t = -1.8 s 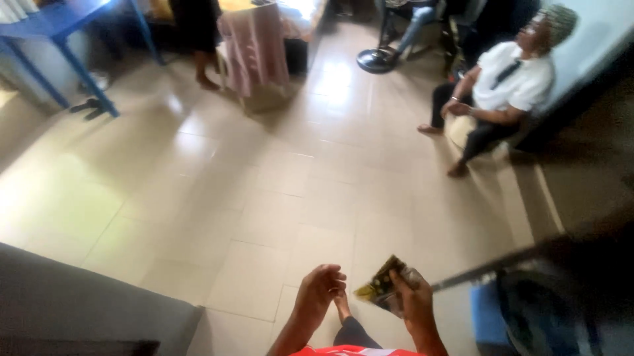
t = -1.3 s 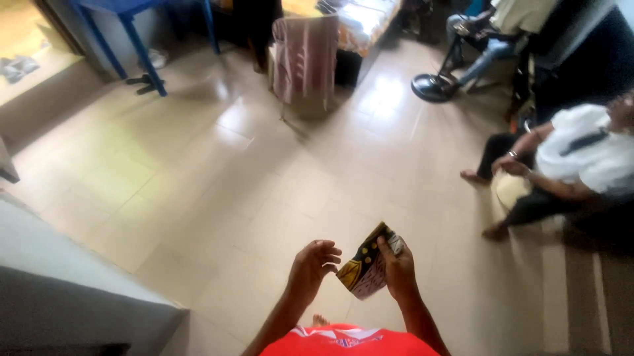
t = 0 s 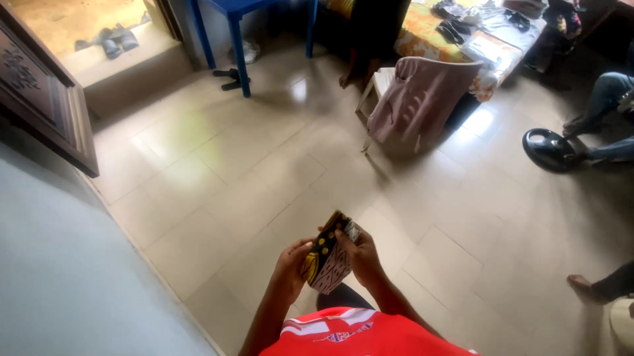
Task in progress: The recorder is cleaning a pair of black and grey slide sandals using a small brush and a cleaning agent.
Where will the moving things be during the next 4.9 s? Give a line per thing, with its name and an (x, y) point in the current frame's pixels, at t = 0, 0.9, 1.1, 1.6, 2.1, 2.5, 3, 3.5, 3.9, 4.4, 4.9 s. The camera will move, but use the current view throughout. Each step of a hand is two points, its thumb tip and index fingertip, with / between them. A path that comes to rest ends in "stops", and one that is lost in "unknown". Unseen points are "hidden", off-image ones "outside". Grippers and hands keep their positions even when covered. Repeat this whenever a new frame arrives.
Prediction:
yellow and black patterned cloth: (330, 254) (255, 140) (247, 123) (225, 69) (190, 64) (167, 43) (156, 52) (132, 39) (114, 23) (99, 17) (101, 16)
left hand: (307, 244)/(318, 240) (244, 136)/(250, 136) (237, 119)/(241, 119) (218, 64)/(222, 65) (181, 62)/(185, 65) (151, 44)/(157, 46) (142, 50)/(143, 51) (122, 41)/(123, 38) (104, 27)/(108, 23) (90, 16)/(93, 15) (73, 12)/(80, 17)
right hand: (338, 231)/(330, 227) (255, 123)/(250, 122) (245, 105)/(241, 105) (227, 53)/(225, 52) (188, 47)/(184, 45) (168, 30)/(167, 31) (159, 51)/(160, 53) (135, 32)/(135, 32) (116, 17)/(117, 17) (99, 16)/(101, 13) (100, 17)/(99, 15)

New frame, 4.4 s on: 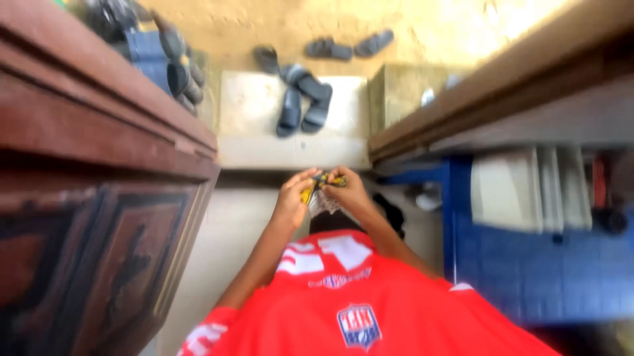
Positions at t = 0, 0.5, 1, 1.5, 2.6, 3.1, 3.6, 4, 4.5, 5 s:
yellow and black patterned cloth: (323, 191) (331, 113) (321, 111) (316, 105) (337, 88) (371, 63) (357, 57) (421, 30) (340, 18) outside
black slide sandal with grey striped strap: (316, 112) (316, 112) (316, 112) (317, 97) (321, 84) (354, 41) (345, 32) (329, 24) (330, 44) (328, 44)
left hand: (309, 182)/(316, 171) (290, 118)/(297, 114) (279, 100)/(286, 103) (276, 115)/(281, 120) (269, 83)/(271, 89) (320, 95)/(323, 93) (335, 35)/(341, 33) (332, 40)/(334, 32) (340, 65)/(343, 56) (334, 67)/(335, 58)
right hand: (324, 191)/(331, 183) (327, 116)/(328, 104) (322, 105)/(324, 104) (318, 105)/(317, 92) (342, 74)/(337, 73) (387, 43)/(376, 36) (351, 53)/(355, 40) (422, 28)/(431, 21) (357, 40)/(350, 1) (420, 5)/outside

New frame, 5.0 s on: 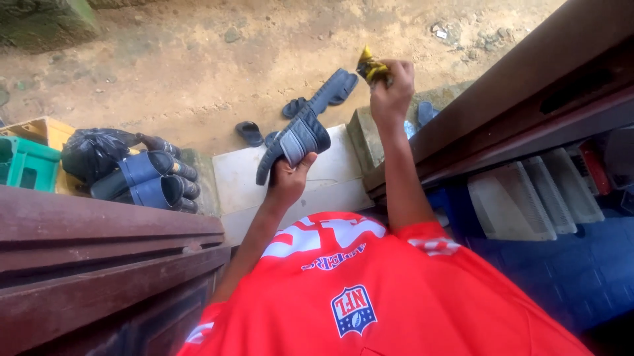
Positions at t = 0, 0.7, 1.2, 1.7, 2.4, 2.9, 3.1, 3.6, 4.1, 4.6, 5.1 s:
yellow and black patterned cloth: (371, 67) (375, 84) (331, 76) (309, 117) (312, 124) (324, 151) (328, 152) (356, 129) (370, 131) (295, 145) (340, 56)
black slide sandal with grey striped strap: (301, 131) (296, 125) (294, 133) (289, 135) (281, 144) (282, 139) (281, 141) (324, 107) (297, 127) (308, 137) (304, 145)
left hand: (313, 154)/(312, 144) (290, 148)/(296, 128) (272, 145)/(280, 127) (264, 138)/(276, 128) (259, 135)/(273, 131) (281, 152)/(291, 137) (303, 154)/(305, 134) (264, 125)/(267, 118) (302, 138)/(312, 133) (308, 138)/(311, 136) (302, 166)/(314, 150)
right hand: (377, 76)/(375, 66) (382, 92)/(378, 75) (339, 78)/(327, 76) (319, 142)/(306, 139) (316, 144)/(303, 140) (308, 165)/(310, 143) (307, 154)/(308, 151) (353, 98)/(341, 98) (371, 105)/(363, 112) (303, 134)/(286, 130) (351, 54)/(352, 42)

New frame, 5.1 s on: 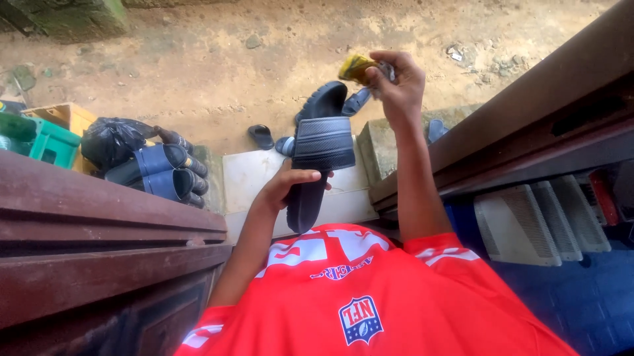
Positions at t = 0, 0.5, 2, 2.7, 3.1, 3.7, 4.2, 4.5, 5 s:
yellow and black patterned cloth: (359, 69) (355, 75) (312, 125) (305, 173) (302, 197) (307, 168) (343, 125) (305, 152) (313, 179)
black slide sandal with grey striped strap: (318, 154) (322, 155) (296, 134) (292, 135) (258, 123) (262, 121) (258, 126) (261, 124) (247, 115)
left hand: (315, 175)/(327, 160) (310, 174)/(333, 171) (270, 127)/(308, 120) (279, 132)/(302, 124) (231, 118)/(282, 117) (283, 120)/(278, 118) (222, 131)/(281, 106) (228, 134)/(276, 104) (262, 137)/(271, 120)
right hand: (369, 68)/(371, 57) (364, 79)/(357, 74) (328, 141)/(323, 130) (302, 142)/(289, 126) (336, 189)/(308, 191) (319, 176)/(305, 172) (354, 127)/(347, 118) (320, 159)/(314, 148) (326, 181)/(319, 174)

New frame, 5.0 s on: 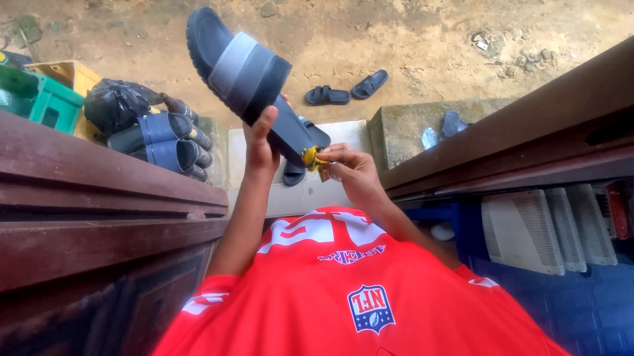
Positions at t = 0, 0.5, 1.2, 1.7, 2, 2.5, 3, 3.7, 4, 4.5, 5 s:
yellow and black patterned cloth: (315, 161) (310, 108) (350, 97) (321, 76) (351, 100) (318, 145) (301, 145) (324, 134) (270, 155) (293, 142) (310, 117)
black slide sandal with grey striped strap: (255, 87) (282, 99) (278, 111) (320, 134) (299, 119) (280, 122) (277, 120) (269, 126) (283, 132) (294, 140) (305, 140)
left hand: (267, 111)/(278, 95) (301, 142)/(301, 108) (283, 159)/(301, 124) (321, 180)/(323, 133) (309, 158)/(303, 128) (287, 139)/(298, 131) (282, 138)/(290, 123) (280, 134)/(280, 129) (295, 148)/(293, 141) (309, 156)/(299, 148) (317, 156)/(311, 141)
right hand: (329, 166)/(322, 157) (336, 116)/(323, 106) (376, 97)/(361, 90) (349, 91)/(329, 70) (367, 111)/(358, 102) (335, 146)/(324, 135) (302, 150)/(301, 142) (330, 125)/(323, 121) (291, 156)/(273, 151) (309, 142)/(295, 135) (324, 123)/(318, 114)

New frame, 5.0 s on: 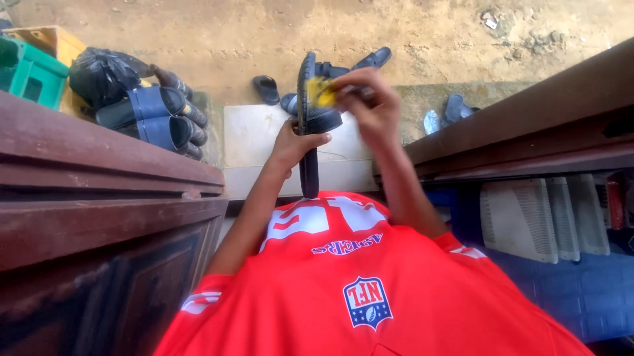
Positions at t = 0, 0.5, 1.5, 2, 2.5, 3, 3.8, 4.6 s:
yellow and black patterned cloth: (323, 93) (305, 112) (383, 79) (345, 81) (283, 98) (296, 68) (317, 74) (327, 132)
black slide sandal with grey striped strap: (313, 119) (317, 120) (289, 108) (288, 111) (255, 108) (259, 118) (256, 95) (266, 91)
left hand: (326, 136)/(320, 120) (325, 140)/(319, 122) (266, 138)/(319, 109) (279, 143)/(323, 110) (224, 133)/(292, 114) (223, 141)/(297, 130) (220, 112)/(291, 89) (248, 101)/(281, 83)
right hand: (337, 100)/(332, 90) (329, 114)/(322, 104) (397, 89)/(393, 81) (361, 92)/(347, 81) (319, 111)/(301, 102) (321, 93)/(306, 75) (336, 83)/(323, 69) (331, 149)/(333, 141)

